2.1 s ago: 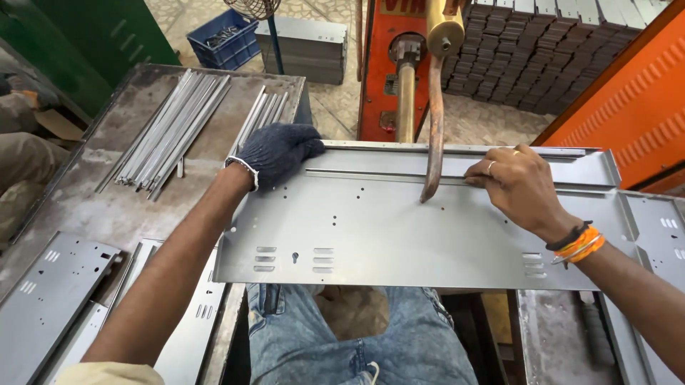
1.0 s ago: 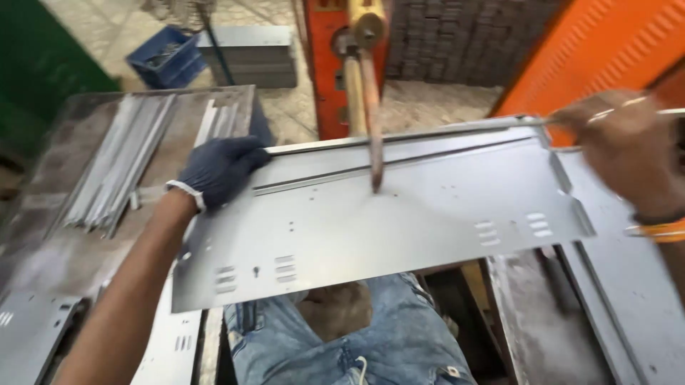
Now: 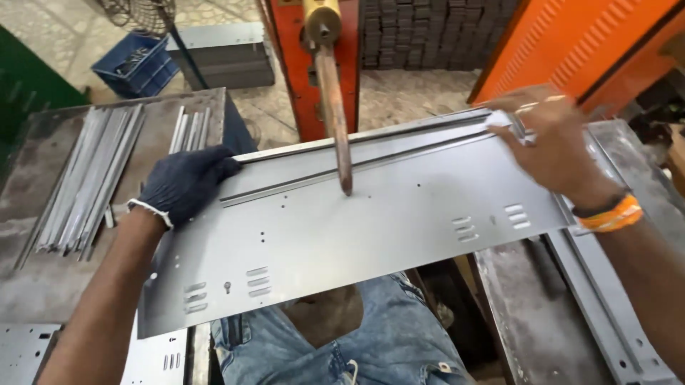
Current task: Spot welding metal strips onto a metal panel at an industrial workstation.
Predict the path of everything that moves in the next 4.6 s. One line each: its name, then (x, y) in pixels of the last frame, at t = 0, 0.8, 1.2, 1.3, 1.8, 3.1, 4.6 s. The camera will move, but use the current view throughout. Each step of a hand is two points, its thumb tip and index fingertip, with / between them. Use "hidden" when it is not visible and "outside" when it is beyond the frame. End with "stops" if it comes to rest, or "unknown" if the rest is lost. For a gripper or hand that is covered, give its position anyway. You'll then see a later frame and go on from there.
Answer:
grey vented metal panel: (353, 214) (347, 215) (348, 217) (345, 216) (343, 214) (336, 209) (347, 209)
thin metal strip: (359, 167) (359, 167) (363, 171) (351, 176) (342, 143) (319, 144) (330, 144)
long dark metal bar: (364, 137) (368, 136) (362, 141) (362, 141) (348, 136) (323, 136) (333, 136)
left hand: (232, 166)/(229, 158) (232, 171)/(226, 163) (227, 170)/(230, 170) (226, 171)/(230, 171) (217, 165)/(215, 175) (173, 167)/(172, 154) (190, 168)/(190, 155)
right hand: (494, 131)/(495, 110) (412, 128)/(408, 115) (402, 159)/(398, 156) (389, 163)/(385, 159) (367, 145)/(365, 129) (387, 138)/(353, 122) (384, 144)/(352, 131)

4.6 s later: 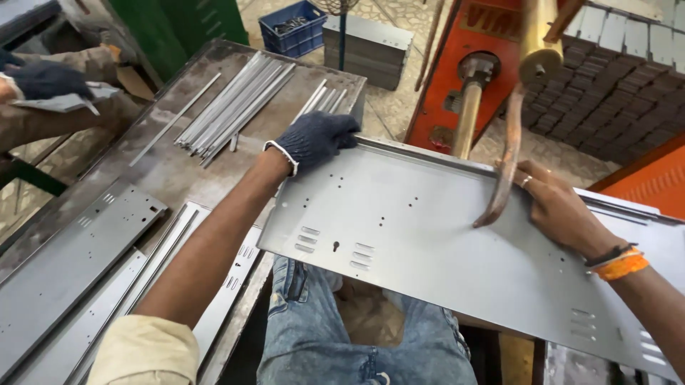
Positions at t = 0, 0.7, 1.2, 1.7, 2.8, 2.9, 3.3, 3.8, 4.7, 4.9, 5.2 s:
grey vented metal panel: (471, 241) (474, 239) (464, 284) (462, 306) (541, 325) (544, 317) (598, 351) (594, 355) (395, 263) (393, 269) (381, 274)
thin metal strip: (487, 175) (477, 174) (472, 208) (471, 228) (532, 242) (535, 233) (596, 261) (597, 267) (417, 195) (414, 200) (401, 202)
left hand: (353, 141)/(356, 130) (347, 143)/(348, 139) (326, 178)/(334, 171) (332, 188)/(335, 182) (409, 200)/(403, 196) (413, 195)/(412, 190) (483, 184)/(484, 170) (485, 192)/(480, 200) (451, 211)/(445, 194) (463, 216)/(451, 208) (460, 221)/(447, 213)
right hand: (535, 199)/(508, 172) (628, 206)/(640, 210) (627, 254)/(652, 272) (632, 276)/(655, 292) (583, 256)/(599, 258) (589, 255)/(602, 256) (649, 283)/(669, 280) (632, 288)/(655, 288) (528, 228)/(538, 231) (514, 228)/(530, 234) (509, 234)/(526, 242)

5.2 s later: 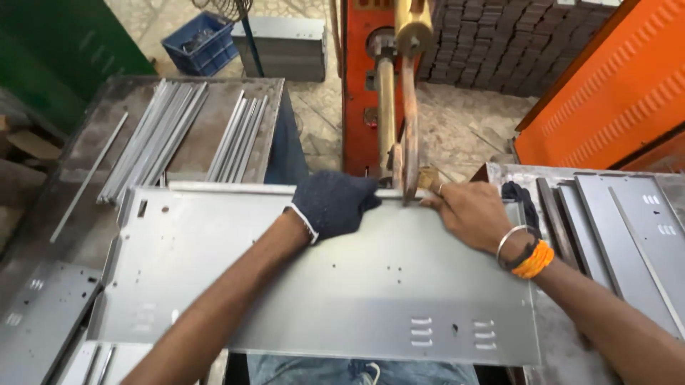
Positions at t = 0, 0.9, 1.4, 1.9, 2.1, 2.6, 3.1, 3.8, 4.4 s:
grey vented metal panel: (321, 269) (260, 282) (282, 339) (344, 347) (340, 345) (326, 361) (140, 384) outside (217, 269)
thin metal strip: (326, 194) (273, 208) (279, 245) (338, 275) (333, 275) hidden hidden hidden hidden
long dark metal bar: hidden hidden hidden hidden (344, 271) (440, 275) (362, 237) (260, 277) (441, 252)
left hand: (379, 198)/(367, 194) (328, 207)/(295, 212) (348, 246)/(316, 245) (392, 294)/(378, 271) (391, 292)/(377, 271) (354, 287)/(342, 275) (135, 298)/(126, 311) (151, 304)/(157, 291) (452, 290)/(455, 291)
right hand: (427, 196)/(445, 199) (444, 203)/(436, 199) (446, 229)/(442, 219) (407, 295)/(400, 262) (407, 288)/(403, 262) (512, 286)/(519, 268) (429, 286)/(436, 285) (324, 300)/(329, 292) (483, 297)/(479, 287)

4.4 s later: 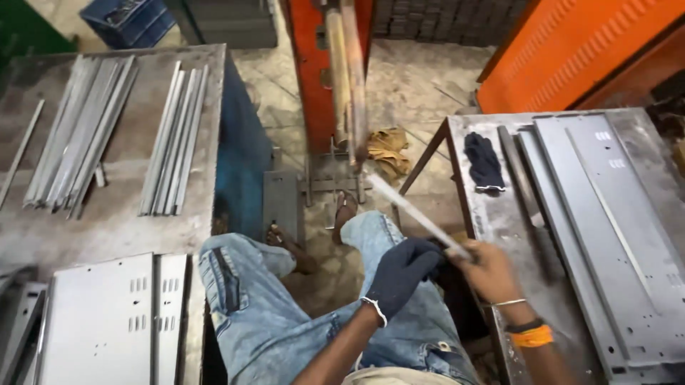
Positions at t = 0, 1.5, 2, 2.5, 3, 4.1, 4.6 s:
grey vented metal panel: (615, 235) (542, 230) (533, 191) (386, 217) (353, 193) (338, 160) (336, 152)
long dark metal bar: (420, 217) (516, 203) (598, 166) (469, 114) (495, 88) hidden hidden
left hand: (433, 256)/(436, 256) (503, 221)/(504, 217) (458, 177)/(461, 165) (351, 217)/(343, 195) (347, 232)/(351, 214) (270, 110)/(265, 110) (248, 109)/(240, 117)
right hand: (464, 257)/(460, 248) (521, 232)/(524, 233) (620, 219)/(623, 214) (484, 148)/(492, 135) (541, 128)/(562, 110) unknown

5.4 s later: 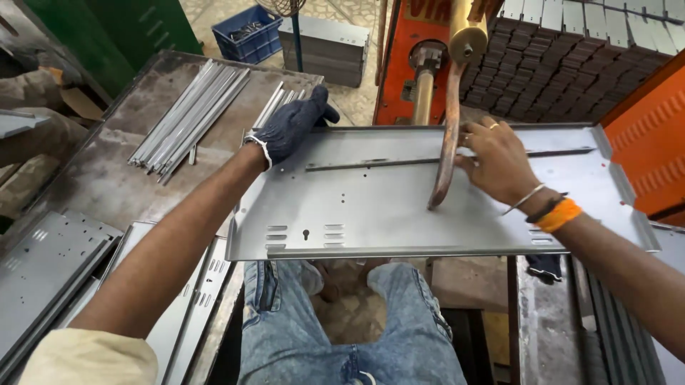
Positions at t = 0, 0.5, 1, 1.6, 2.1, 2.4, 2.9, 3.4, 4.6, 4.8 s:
grey vented metal panel: (439, 192) (435, 195) (429, 193) (436, 190) (433, 194) (436, 193) (425, 192) (423, 190) (431, 193) (433, 191)
thin metal strip: (428, 251) (428, 251) (423, 239) (434, 243) (606, 181) (485, 153) (448, 144) (433, 135) (429, 126) (437, 127)
long dark metal bar: (449, 159) (448, 130) (453, 131) (453, 131) (453, 131) (453, 131) (453, 131) (435, 132) (434, 123) (441, 124)
left hand: (323, 89)/(331, 121) (338, 141)/(341, 112) (331, 127)/(330, 120) (333, 120)/(334, 115) (335, 124)/(325, 120) (321, 123)/(315, 119) (315, 119)/(313, 120) (308, 120)/(317, 111) (301, 102)/(304, 100) (312, 118)/(308, 115)
right hand: (450, 164)/(454, 154) (456, 133)/(470, 131) (484, 264)/(493, 234) (493, 259)/(494, 242) (595, 196)/(598, 190) (524, 168)/(531, 165) (484, 159)/(486, 152) (468, 143)/(482, 145) (471, 134)/(476, 128) (472, 136)/(475, 130)

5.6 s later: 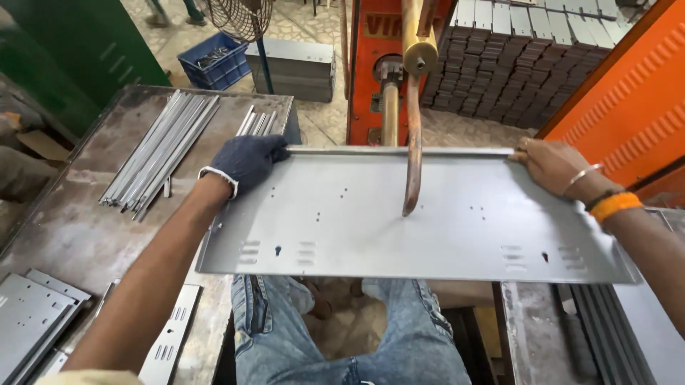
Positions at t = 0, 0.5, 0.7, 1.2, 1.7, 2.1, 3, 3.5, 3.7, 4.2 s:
grey vented metal panel: (412, 214) (425, 278) (426, 284) (426, 289) (431, 288) (486, 302) (492, 303) (528, 300) (533, 300) (503, 295)
thin metal strip: (398, 156) (418, 203) (419, 207) (416, 214) (422, 213) (469, 221) (475, 225) (508, 224) (515, 223) (494, 215)
left hand: (278, 155)/(284, 146) (281, 197)/(281, 186) (276, 203)/(283, 189) (279, 211)/(274, 206) (287, 207)/(284, 201) (338, 210)/(332, 207) (347, 216)/(341, 213) (387, 178)/(385, 166) (386, 183)/(392, 187) (378, 195)/(365, 200)
right hand: (515, 154)/(529, 163) (545, 205)/(559, 209) (547, 213)/(558, 212) (547, 219)/(558, 217) (530, 223)/(548, 217) (492, 223)/(506, 217) (493, 231)/(510, 222) (549, 233)/(567, 226) (557, 234)/(573, 224) (519, 218)/(532, 207)

